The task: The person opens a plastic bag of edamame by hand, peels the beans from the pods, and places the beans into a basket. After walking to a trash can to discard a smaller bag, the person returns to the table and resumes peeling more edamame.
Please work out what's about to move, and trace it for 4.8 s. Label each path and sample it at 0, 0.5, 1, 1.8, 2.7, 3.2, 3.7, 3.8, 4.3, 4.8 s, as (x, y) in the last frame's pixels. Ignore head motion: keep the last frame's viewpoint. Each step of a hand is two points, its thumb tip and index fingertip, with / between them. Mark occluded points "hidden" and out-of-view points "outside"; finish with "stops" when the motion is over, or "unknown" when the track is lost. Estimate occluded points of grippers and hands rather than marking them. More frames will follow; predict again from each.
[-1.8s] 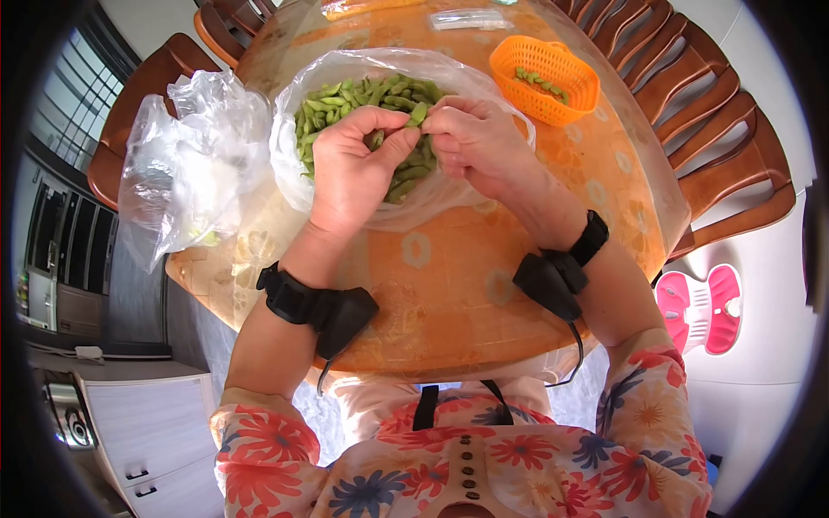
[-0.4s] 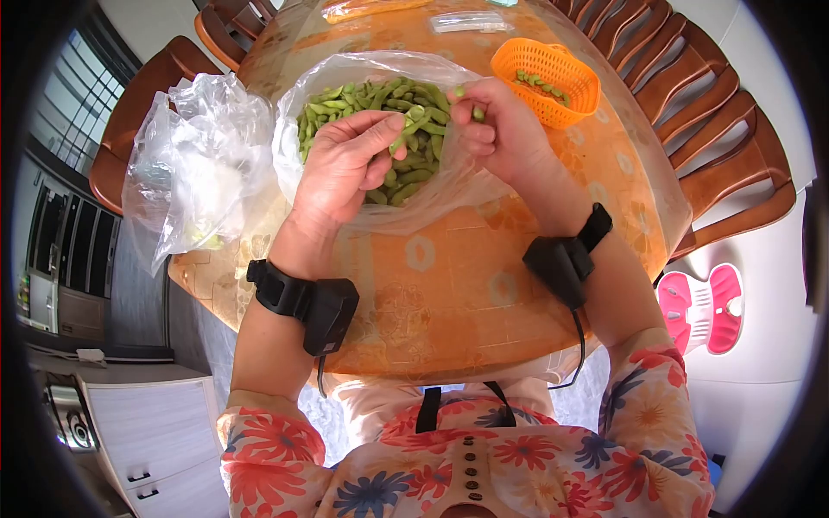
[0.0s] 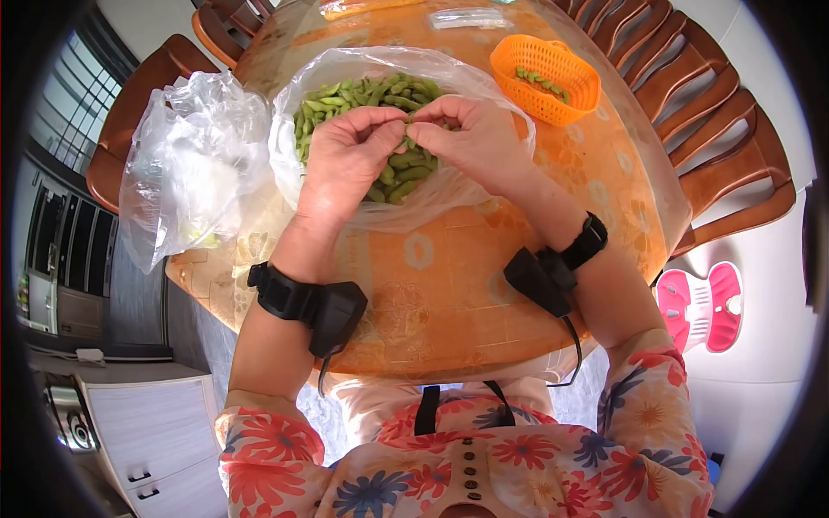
green edamame pod: (408, 131) (416, 135) (413, 114) (411, 125) (412, 118) (410, 124) (381, 105) (312, 83) hidden hidden
left hand: (403, 122)/(407, 116) (403, 138)/(416, 116) (394, 130)/(407, 105) (394, 138)/(407, 118) (391, 133)/(402, 108) (380, 130)/(398, 114) (335, 118)/(360, 92) (259, 123)/(282, 81) (156, 176)/(163, 167) (354, 164)/(380, 147)
right hand: (417, 127)/(417, 124) (429, 124)/(429, 134) (456, 94)/(454, 104) (418, 140)/(426, 132) (438, 111)/(436, 115) (545, 47)/(542, 46) (520, 62)/(503, 55) (474, 96)/(456, 88) (439, 140)/(430, 135) (438, 156)/(430, 157)

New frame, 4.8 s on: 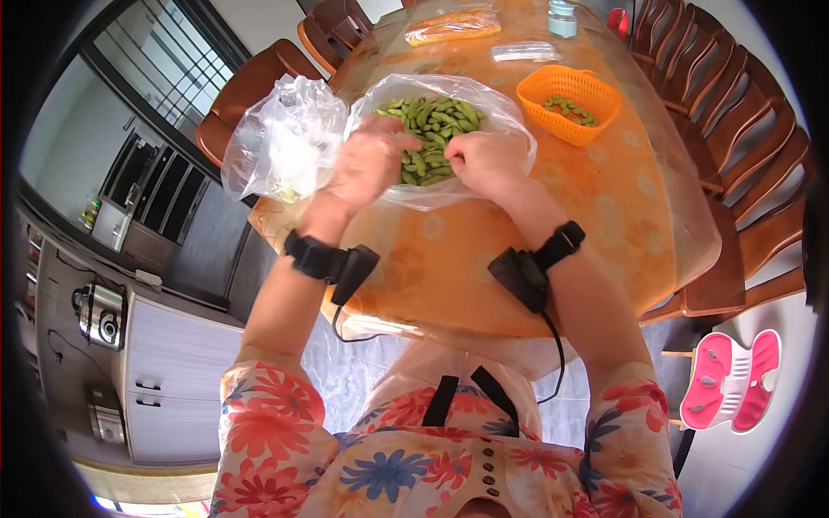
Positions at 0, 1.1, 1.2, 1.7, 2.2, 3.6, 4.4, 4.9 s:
left hand: (390, 153)/(410, 144) (452, 138)/(452, 123) (451, 137)/(452, 123) (451, 141)/(454, 130) (456, 139)/(461, 129) (456, 144)/(464, 129) (444, 125)/(454, 123) (436, 120)/(447, 128)
right hand: (457, 157)/(452, 158) (469, 123)/(468, 136) (469, 124)/(466, 136) (469, 133)/(466, 142) (476, 133)/(475, 144) (473, 139)/(471, 148) (474, 119)/(471, 133) (465, 131)/(462, 136)

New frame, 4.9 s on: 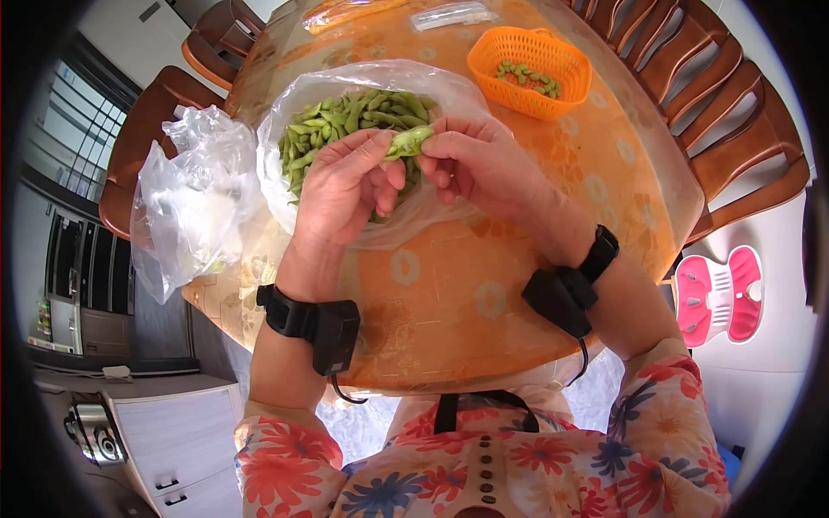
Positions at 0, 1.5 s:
green edamame pod: (408, 142) (414, 160)
left hand: (382, 132)/(399, 138) (403, 145)/(415, 141)

